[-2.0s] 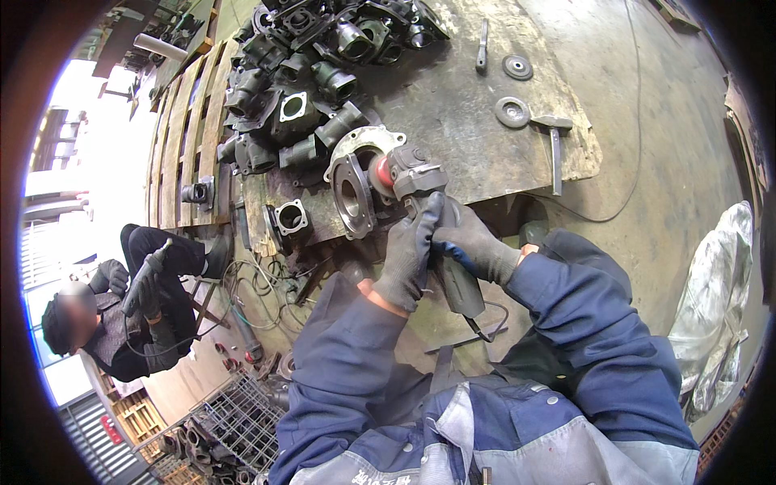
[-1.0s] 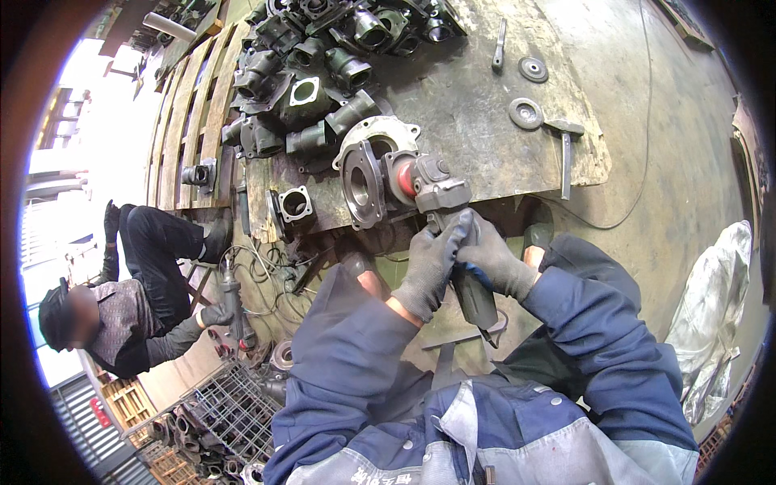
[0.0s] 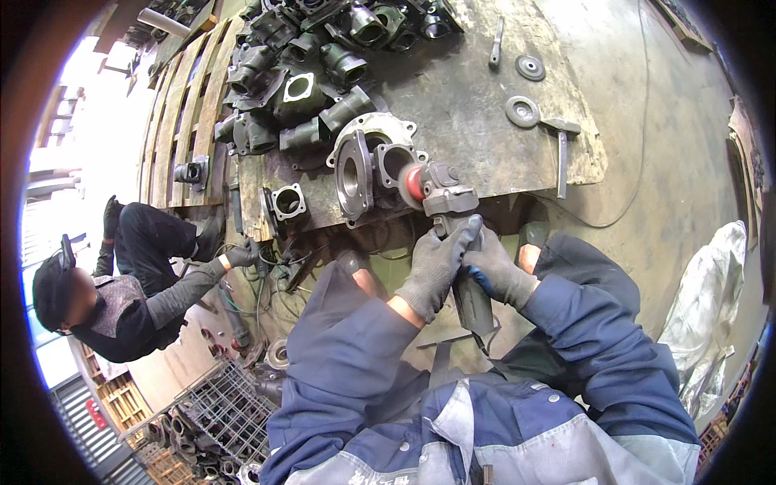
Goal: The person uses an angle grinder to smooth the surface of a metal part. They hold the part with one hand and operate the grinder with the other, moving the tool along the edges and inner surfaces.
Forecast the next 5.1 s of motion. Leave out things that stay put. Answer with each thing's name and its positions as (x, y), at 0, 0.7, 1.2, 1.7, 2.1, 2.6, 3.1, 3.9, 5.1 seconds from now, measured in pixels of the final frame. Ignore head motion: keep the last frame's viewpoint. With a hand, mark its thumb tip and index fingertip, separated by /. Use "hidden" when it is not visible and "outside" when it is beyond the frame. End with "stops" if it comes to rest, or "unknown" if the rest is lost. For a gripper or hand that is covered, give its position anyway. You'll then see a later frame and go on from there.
angle grinder with red disc: (456, 240) (460, 239) (462, 254) (453, 215) (442, 210) (443, 212) (442, 209) (448, 227) (462, 244)
left hand: (474, 219)/(471, 227) (474, 218)/(474, 228) (473, 233)/(471, 235) (463, 195)/(461, 208) (448, 194)/(447, 192) (454, 198)/(449, 194) (443, 185)/(450, 199) (454, 207)/(460, 210) (479, 225)/(473, 228)
right hand: (456, 260)/(447, 226) (461, 255)/(451, 224) (465, 270)/(455, 239) (450, 225)/(441, 200) (443, 216)/(433, 193) (441, 216)/(431, 193) (439, 217)/(428, 192) (448, 242)/(438, 213) (466, 260)/(459, 233)

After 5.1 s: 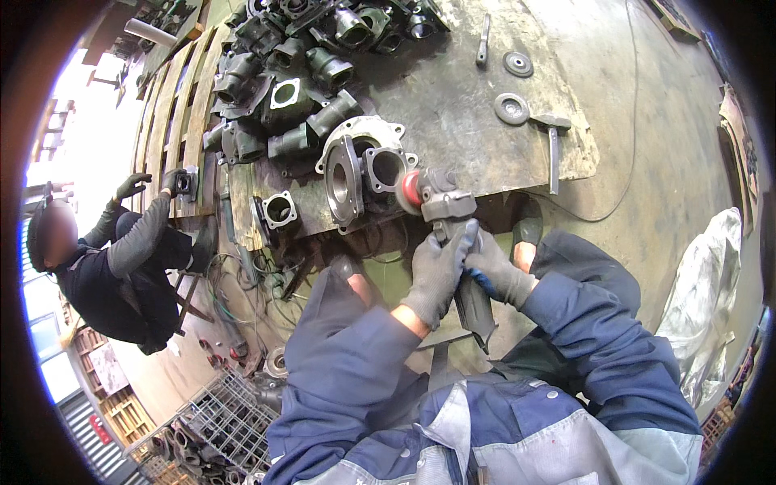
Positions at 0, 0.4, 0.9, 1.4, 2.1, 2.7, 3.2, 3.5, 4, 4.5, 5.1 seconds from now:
angle grinder with red disc: (456, 246) (458, 262) (446, 223) (432, 217) (452, 230) (445, 240) (439, 208) (449, 235) (437, 210) (464, 226) (463, 205)
left hand: (471, 226)/(466, 229) (476, 251)/(466, 256) (458, 203)/(452, 211) (440, 198)/(441, 203) (458, 207)/(462, 214) (450, 219)/(452, 227) (439, 185)/(445, 192) (455, 220)/(457, 229) (435, 188)/(436, 198) (469, 208)/(472, 220) (439, 193)/(453, 227)
right hand: (460, 261)/(452, 235) (460, 284)/(450, 256) (443, 228)/(435, 207) (436, 229)/(422, 201) (451, 237)/(442, 213) (447, 253)/(437, 225) (441, 222)/(429, 198) (455, 253)/(441, 224) (439, 221)/(427, 196) (469, 240)/(456, 214) (446, 217)/(445, 181)

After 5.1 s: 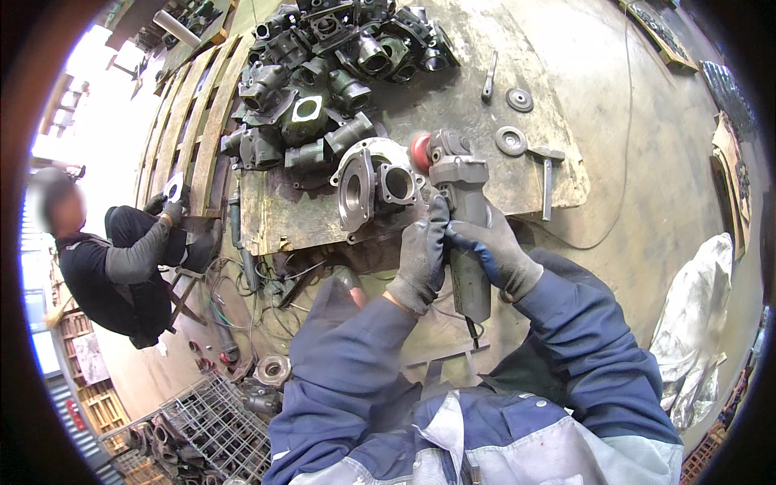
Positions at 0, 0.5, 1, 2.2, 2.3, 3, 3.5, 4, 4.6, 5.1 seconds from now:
angle grinder with red disc: (464, 218) (509, 171) (510, 162) (510, 173) (509, 171) (534, 170) (580, 228) (613, 242) (615, 247) (569, 242)
cast metal housing with square machined flange: (372, 189) (381, 186) (379, 188) (243, 214) stops
rusty cast metal housing: (273, 370) (273, 370) (273, 370) (273, 370) (273, 370) (273, 370) (273, 370) (273, 370) (295, 366) hidden
left hand: (445, 206)/(455, 238) (375, 183)/(345, 169) (381, 181)/(375, 191) (244, 217)/(248, 231) (244, 224)/(251, 230) (380, 407)/(383, 411) (338, 407)/(341, 408) (292, 371)/(282, 368) (308, 363)/(298, 361) (354, 350)/(343, 337)
right hand: (450, 226)/(450, 197) (507, 166)/(486, 161) (515, 153)/(489, 140) (517, 170)/(499, 168) (515, 170)/(499, 166) (548, 149)/(526, 135) (585, 174)/(567, 163) (629, 215)/(615, 209) (623, 227)/(611, 228) (573, 227)/(563, 226)

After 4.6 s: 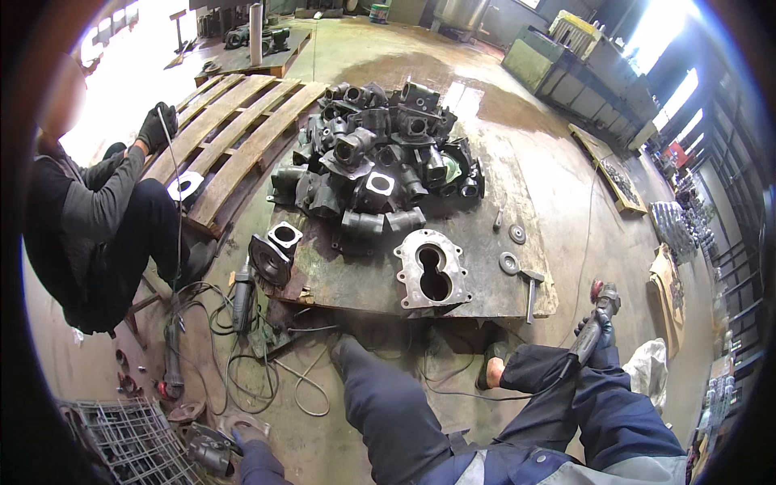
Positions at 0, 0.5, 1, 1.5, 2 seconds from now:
angle grinder with red disc: (594, 325) (570, 321) (579, 320) (577, 316) (567, 265)
rusty cast metal housing: (246, 430) hidden hidden hidden (448, 253)
left hand: (262, 432)/(248, 427) (366, 416)/(347, 405) (526, 357)/(509, 339) (542, 313)/(523, 301) (448, 246)/(449, 227)
right hand: (600, 311)/(591, 314) (574, 310)/(565, 312) (581, 312)/(571, 310) (582, 306)/(568, 305) (576, 258)/(556, 248)

